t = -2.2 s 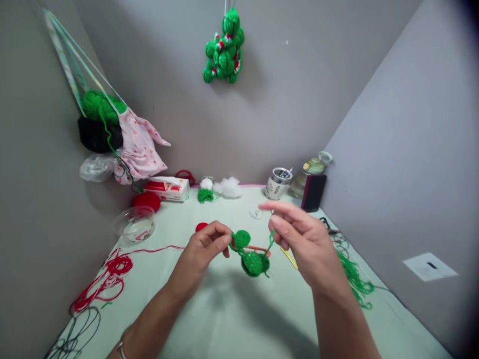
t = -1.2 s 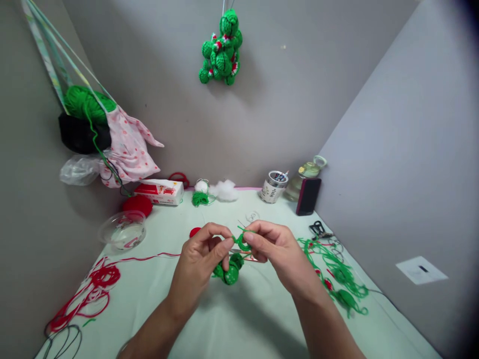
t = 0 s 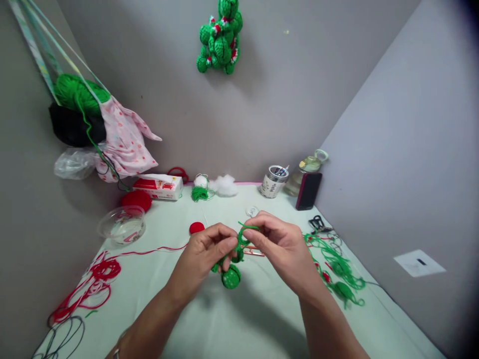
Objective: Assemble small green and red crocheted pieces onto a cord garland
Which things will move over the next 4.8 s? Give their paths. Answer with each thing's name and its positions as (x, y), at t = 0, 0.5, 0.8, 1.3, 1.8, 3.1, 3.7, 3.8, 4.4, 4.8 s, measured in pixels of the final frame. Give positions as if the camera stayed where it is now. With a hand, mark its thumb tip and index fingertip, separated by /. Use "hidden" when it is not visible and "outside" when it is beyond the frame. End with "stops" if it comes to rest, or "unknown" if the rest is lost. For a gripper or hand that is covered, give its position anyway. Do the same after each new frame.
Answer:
green crocheted piece with round pods: (233, 261) (234, 246) (234, 247) (238, 258) (236, 256) (229, 254) stops
metal yarn needle: (245, 226) (239, 230) (238, 233) hidden hidden (237, 231) (238, 232) (238, 232) (236, 236) (232, 246)
left hand: (236, 236)/(237, 243) (236, 233)/(231, 234) (235, 234)/(231, 236) (241, 238)/(237, 241) (241, 239)/(236, 241) (235, 235)/(230, 240) stops
right hand: (244, 230)/(242, 235) (237, 241)/(240, 240) (242, 235)/(237, 243) (241, 231)/(240, 244) (239, 232)/(240, 247) (243, 229)/(245, 232) (243, 230)/(245, 233) (243, 231)/(244, 234) (243, 235)/(241, 241) (249, 244)/(232, 247)

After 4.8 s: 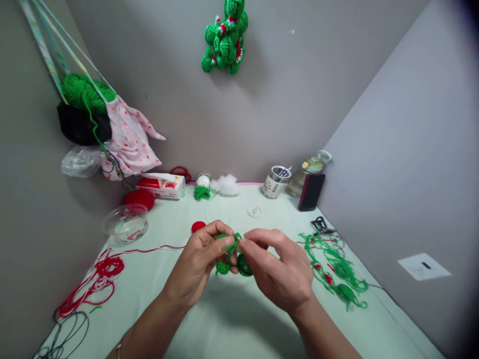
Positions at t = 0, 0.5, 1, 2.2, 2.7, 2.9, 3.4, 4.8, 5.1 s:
green crocheted piece with round pods: (232, 254) (232, 255) (229, 250) (235, 280) (246, 289) (245, 277) (235, 253) stops
metal yarn needle: (237, 245) (236, 246) (233, 244) hidden (277, 234) (281, 233) (268, 229) (254, 219) (250, 226)
left hand: (237, 237)/(233, 240) (236, 233)/(232, 243) (233, 229)/(229, 238) (255, 260)/(245, 267) (262, 276)/(251, 276) (254, 272)/(255, 267) (228, 222)/(243, 231) (233, 228)/(244, 230) (235, 228)/(244, 236)
right hand: (253, 244)/(237, 246) (252, 243)/(236, 245) (248, 244)/(234, 246) (264, 227)/(264, 232) (274, 220)/(272, 223) (283, 214)/(283, 218) (280, 218)/(280, 224) (258, 219)/(258, 223) (253, 224)/(252, 229)

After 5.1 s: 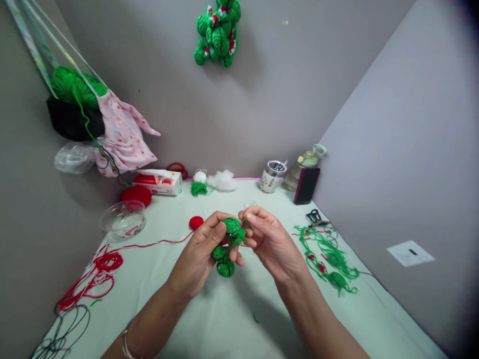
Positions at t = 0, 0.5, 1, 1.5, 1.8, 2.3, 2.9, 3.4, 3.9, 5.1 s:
metal yarn needle: (244, 217) (229, 236) (239, 225) (248, 213) (259, 209) (279, 201) (245, 218) (238, 232) (239, 237) hidden
left hand: (229, 219)/(239, 227) (228, 220)/(236, 228) (226, 218)/(225, 231) (238, 224)/(235, 228) (238, 225)/(237, 232) (238, 228)/(246, 234) (228, 221)/(233, 222) (231, 222)/(231, 220) (241, 239)/(232, 228) (242, 238)/(234, 228)
right hand: (246, 215)/(246, 220) (241, 222)/(244, 227) (237, 232)/(229, 231) (253, 219)/(251, 228) (271, 204)/(269, 211) (277, 204)/(269, 206) (261, 228)/(250, 225) (253, 240)/(243, 246) (245, 238)/(243, 249) (244, 235)/(244, 243)

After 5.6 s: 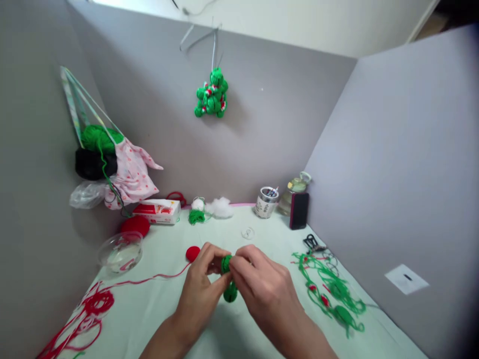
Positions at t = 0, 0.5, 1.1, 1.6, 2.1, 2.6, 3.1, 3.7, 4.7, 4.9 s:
green crocheted piece with round pods: (228, 275) (224, 274) (229, 279) (220, 270) (221, 268) (223, 271) (218, 271) (222, 276) (165, 267) (160, 251)
metal yarn needle: hidden hidden (262, 242) (240, 252) (233, 265) (232, 265) (229, 266) (233, 268) (176, 252) (175, 257)
left hand: (234, 268)/(232, 264) (237, 272)/(227, 269) (235, 267)/(237, 254) (226, 257)/(229, 250) (226, 260)/(226, 248) (231, 267)/(223, 253) (226, 265)/(219, 252) (233, 272)/(226, 259) (169, 244)/(171, 235) (164, 244)/(168, 235)
right hand: (241, 265)/(233, 273) (236, 262)/(231, 273) (262, 248)/(257, 250) (251, 264)/(242, 264) (244, 272)/(238, 282) (237, 271)/(231, 280) (237, 271)/(228, 275) (233, 267)/(237, 269) (209, 101)/(203, 92) (222, 103)/(217, 94)

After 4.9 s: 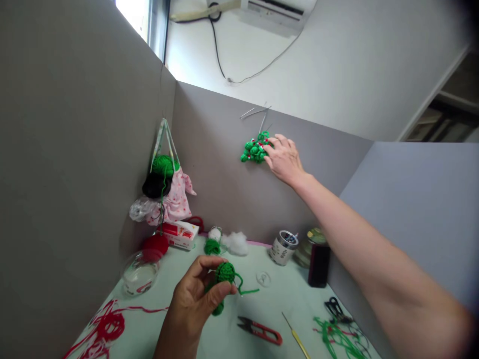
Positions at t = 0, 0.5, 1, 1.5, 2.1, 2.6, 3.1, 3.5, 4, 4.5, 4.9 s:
green crocheted piece with round pods: (224, 282) (228, 289) (236, 296) (250, 302) (287, 314) (283, 306) (294, 322) (299, 352) (292, 326) (294, 330) (275, 334)
metal yarn needle: (238, 291) (244, 295) (252, 302) (265, 306) (298, 317) (298, 309) (308, 303) (308, 304) (308, 306) (288, 328) (276, 341)
short green yarn tail: (249, 290) (252, 296) (257, 303) (267, 310) (289, 325) hidden hidden hidden hidden (288, 314) (272, 307)
left hand: (232, 276)/(225, 267) (236, 279)/(230, 270) (241, 283)/(234, 274) (252, 289)/(239, 278) (269, 301)/(261, 296) (268, 302)/(260, 296) (279, 326)/(276, 312) outside/(283, 354) (274, 333)/(273, 320) (277, 332)/(278, 325) (266, 326)/(267, 325)
right hand: (266, 156)/(261, 149) (271, 159)/(267, 150) (273, 157)/(272, 153) (267, 200)/(263, 198) (275, 326)/(286, 324) (276, 321)/(284, 326) (289, 311)/(286, 317) (289, 349)/(293, 349) (287, 294)/(286, 304) (287, 280)/(290, 292) (276, 282)/(277, 286)

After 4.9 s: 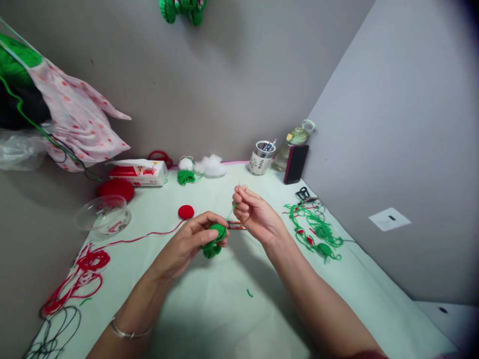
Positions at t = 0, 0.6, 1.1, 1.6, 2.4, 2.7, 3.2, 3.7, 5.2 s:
green crocheted piece with round pods: (214, 240) (197, 275) (200, 274) (200, 275) (200, 274) (204, 276) stops
orange thread snips: (236, 225) (231, 224) (232, 229) (223, 250) (231, 233) (243, 212) stops
small red, white and green crocheted piece: (300, 233) (300, 233) (300, 233) (300, 233) (300, 233) (300, 233) (300, 233) (300, 233) (248, 247)
short green yarn tail: (231, 212) (200, 238) (199, 235) (198, 239) (192, 237) (193, 237) (205, 208) hidden hidden
left hand: (221, 230)/(226, 228) (199, 253)/(207, 246) (206, 259)/(206, 239) (208, 264)/(207, 239) (204, 258)/(201, 234) (198, 250)/(195, 230) (220, 224)/(220, 208) (262, 233)/(273, 221) (251, 261)/(250, 255)
right hand: (236, 190)/(240, 193) (239, 230)/(234, 228) (241, 229)/(234, 232) (226, 251)/(227, 258) (230, 239)/(230, 242) (242, 233)/(238, 234) (236, 247)/(232, 250) (248, 232)/(241, 235) (251, 242)/(248, 248)

